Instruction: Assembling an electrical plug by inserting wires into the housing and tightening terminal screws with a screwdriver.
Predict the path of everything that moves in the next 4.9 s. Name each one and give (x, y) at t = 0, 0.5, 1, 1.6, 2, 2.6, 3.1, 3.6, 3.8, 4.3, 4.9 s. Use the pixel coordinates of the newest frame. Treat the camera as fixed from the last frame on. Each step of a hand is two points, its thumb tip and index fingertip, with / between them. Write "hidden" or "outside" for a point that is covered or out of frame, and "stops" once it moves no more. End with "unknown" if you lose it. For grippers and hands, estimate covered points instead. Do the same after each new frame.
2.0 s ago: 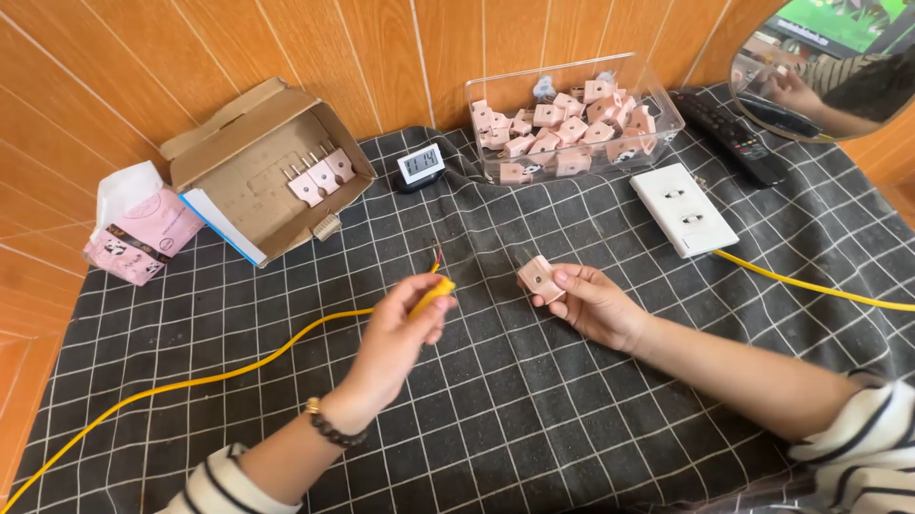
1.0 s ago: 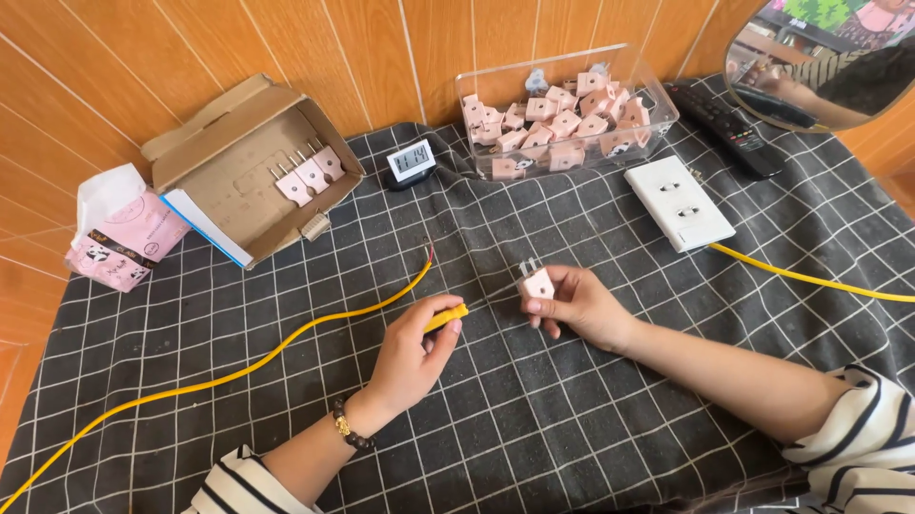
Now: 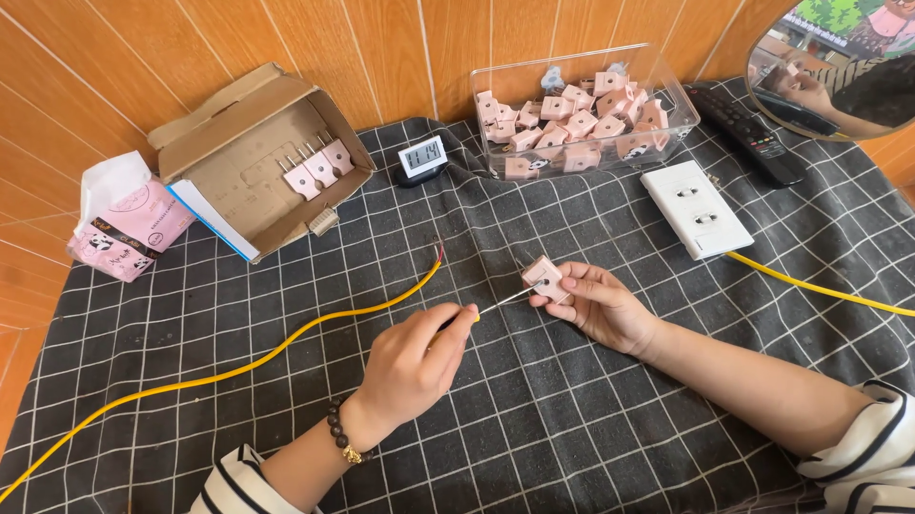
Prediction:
left hand: (460, 330)/(478, 314) (455, 315)/(474, 318) (450, 303)/(465, 312) (459, 319)/(470, 295) (455, 308)/(465, 297) (461, 318)/(466, 286) (450, 304)/(459, 292) (455, 313)/(466, 305) (455, 312)/(460, 291) (451, 311)/(463, 305) (444, 307)/(460, 307)
right hand: (563, 277)/(541, 279) (543, 299)/(545, 285) (542, 299)/(545, 284) (541, 301)/(546, 288) (540, 303)/(545, 288) (543, 297)/(546, 283) (540, 300)/(544, 287) (544, 288)/(545, 283) (542, 290)/(544, 284) (537, 297)/(535, 267) (538, 300)/(531, 267)

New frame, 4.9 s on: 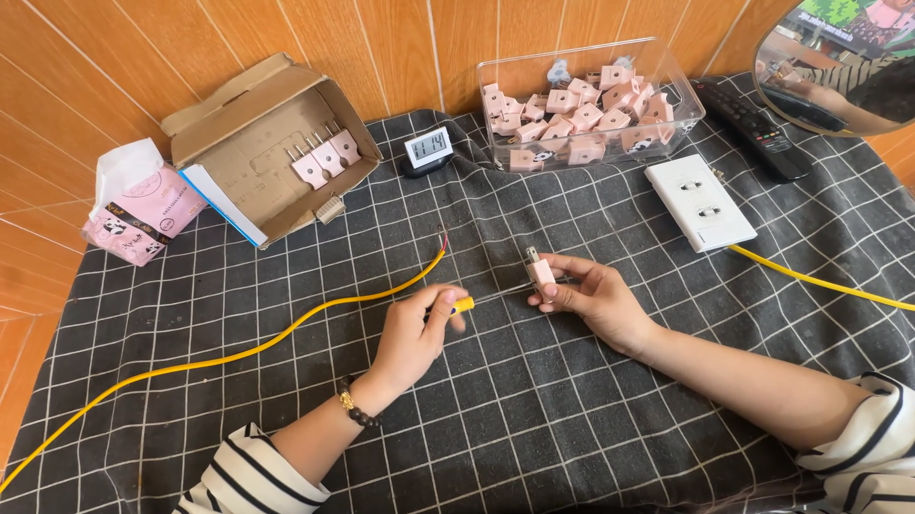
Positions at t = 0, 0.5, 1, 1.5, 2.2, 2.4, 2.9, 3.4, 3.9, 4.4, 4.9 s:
pink plug housing: (540, 276) (543, 272) (550, 277) (558, 281) (573, 270) (576, 267) (571, 278) (606, 227) stops
left hand: (450, 295)/(465, 295) (469, 309)/(469, 287) (456, 298)/(468, 298) (456, 299)/(469, 301) (457, 298)/(469, 300) (458, 299)/(470, 300) (459, 302)/(469, 299) (461, 304)/(469, 302) (460, 305)/(469, 303) (460, 306)/(470, 303) (452, 293)/(467, 299)
right hand: (542, 289)/(535, 258) (542, 286)/(537, 256) (553, 282)/(537, 257) (556, 286)/(567, 264) (574, 282)/(555, 242) (564, 275)/(555, 253) (565, 260)/(557, 271) (603, 212)/(609, 220) (633, 209)/(621, 187) (593, 254)/(585, 235) outside/(495, 493)

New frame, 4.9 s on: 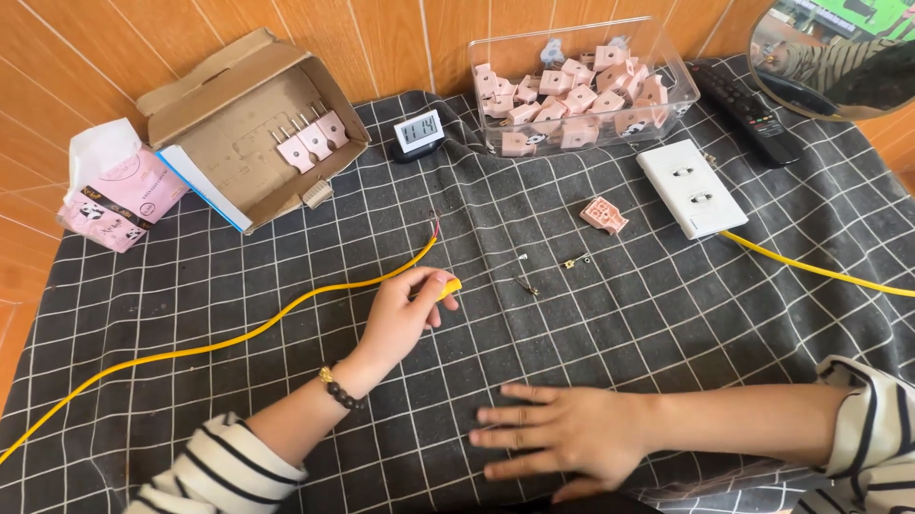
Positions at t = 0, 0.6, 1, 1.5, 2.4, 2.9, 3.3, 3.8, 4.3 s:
metal plug prong: (530, 290) (522, 283) (533, 256) (549, 233) (551, 241) (548, 248) stops
left hand: (443, 276)/(458, 283) (431, 261)/(449, 264) (447, 277)/(461, 274) (450, 278)/(462, 272) (458, 288)/(469, 272) (454, 291)/(470, 278) (448, 280)/(465, 286) (465, 294)/(467, 264) (451, 279)/(464, 273)
right hand: (554, 505)/(487, 473) (526, 300)/(529, 284) (529, 270)/(528, 261) (549, 239)/(540, 231) (551, 242)/(548, 243) (541, 256)/(545, 253) stops

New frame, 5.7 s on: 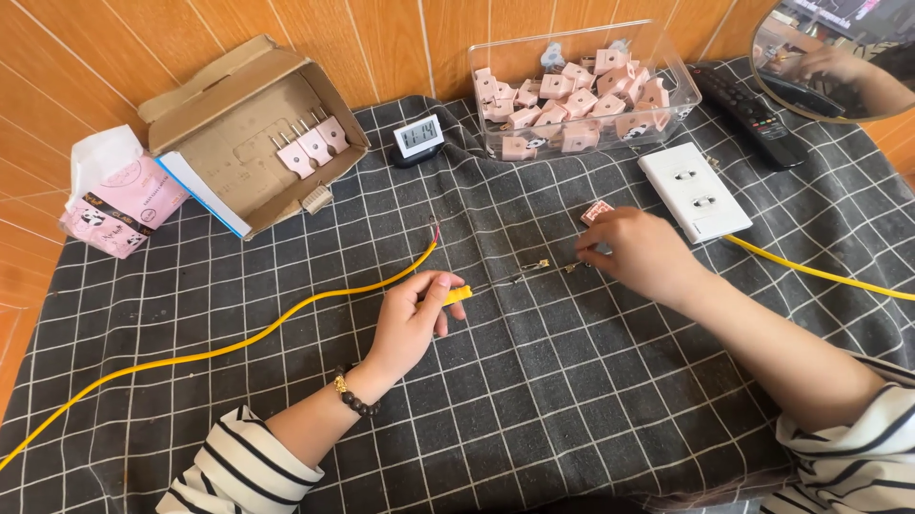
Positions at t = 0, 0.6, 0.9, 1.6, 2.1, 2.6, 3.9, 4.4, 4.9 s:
metal plug prong: (573, 267) (574, 270) (577, 259) (564, 292) (555, 248) (553, 257) (550, 267) stops
left hand: (444, 279)/(462, 283) (446, 280)/(464, 286) (445, 280)/(463, 286) (444, 280)/(463, 286) (454, 288)/(461, 268) (458, 295)/(468, 280) (448, 288)/(461, 294) (465, 301)/(466, 265) (451, 288)/(464, 279)
right hand: (585, 255)/(582, 248) (582, 272)/(579, 265) (578, 267)/(582, 258) (564, 294)/(551, 288) (556, 246)/(544, 241) (555, 259)/(546, 251) (548, 272)/(544, 264) stops

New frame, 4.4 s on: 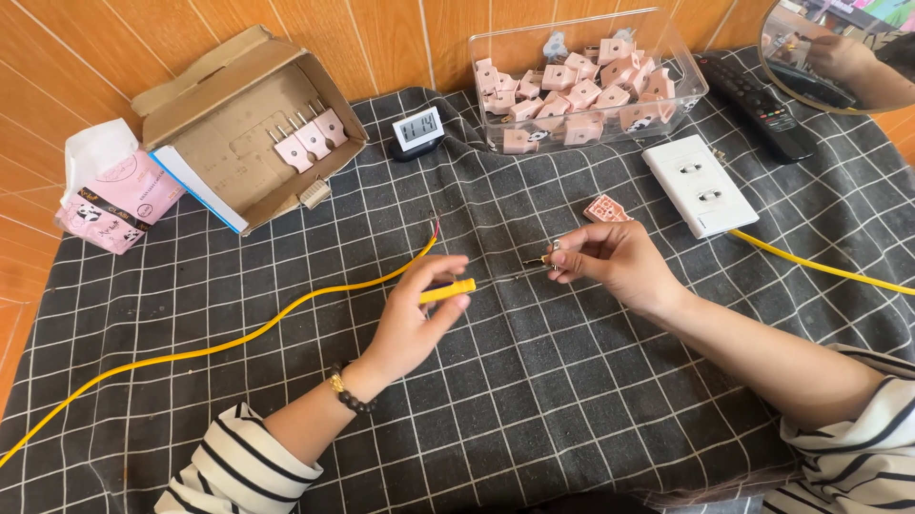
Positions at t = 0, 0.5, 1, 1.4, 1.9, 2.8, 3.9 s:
metal plug prong: (555, 257) (552, 262) (552, 260) (551, 254) (549, 252) (527, 289) (530, 295)
yellow electrical cable: (244, 338) (244, 338) (244, 338) (244, 338) (246, 343) (266, 369) (263, 382)
left hand: (465, 297)/(467, 261) (452, 284)/(465, 274) (450, 280)/(465, 284) (456, 291)/(452, 279) (459, 293)/(435, 266) (490, 334)/(519, 315) (491, 349)/(522, 333)
right hand: (551, 260)/(549, 253) (549, 266)/(547, 256) (548, 263)/(544, 255) (547, 256)/(545, 248) (546, 252)/(543, 248) (531, 288)/(522, 282) (530, 292)/(522, 290)

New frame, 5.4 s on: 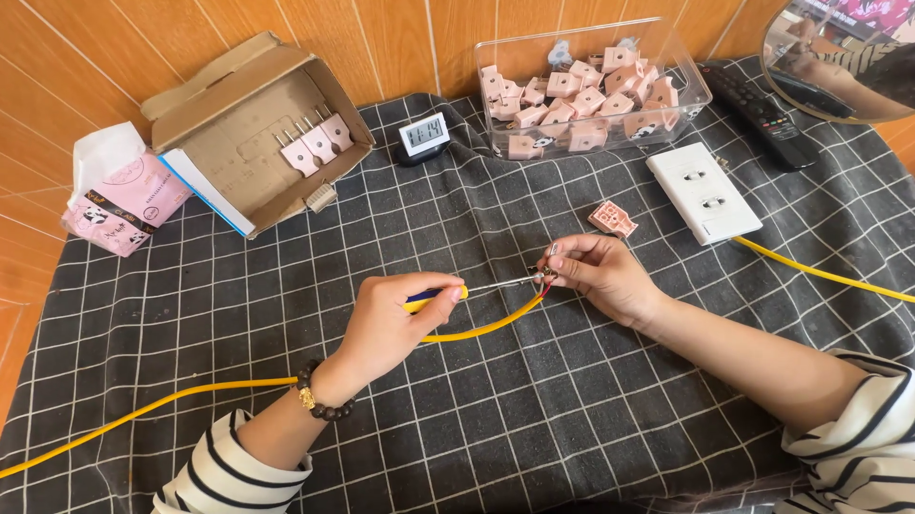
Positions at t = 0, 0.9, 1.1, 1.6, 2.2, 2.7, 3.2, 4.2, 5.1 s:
yellow-handled screwdriver: (460, 291) (466, 297) (472, 296) (465, 296) (468, 298) (434, 276) stops
metal plug prong: (548, 268) (545, 274) (547, 273) (546, 273) (543, 277) (546, 273) (530, 259) (523, 256) (521, 254)
left hand: (457, 294)/(464, 284) (457, 298)/(472, 289) (470, 307)/(477, 298) (457, 301)/(462, 281) (458, 305)/(480, 299) (432, 287)/(435, 269) (494, 339)/(501, 321) stops
right hand: (548, 260)/(543, 252) (543, 278)/(541, 270) (544, 275)/(541, 269) (542, 275)/(539, 269) (541, 278)/(538, 273) (544, 273)/(539, 266) (554, 259)/(540, 244) (538, 312)/(528, 308) (563, 286)/(549, 273)

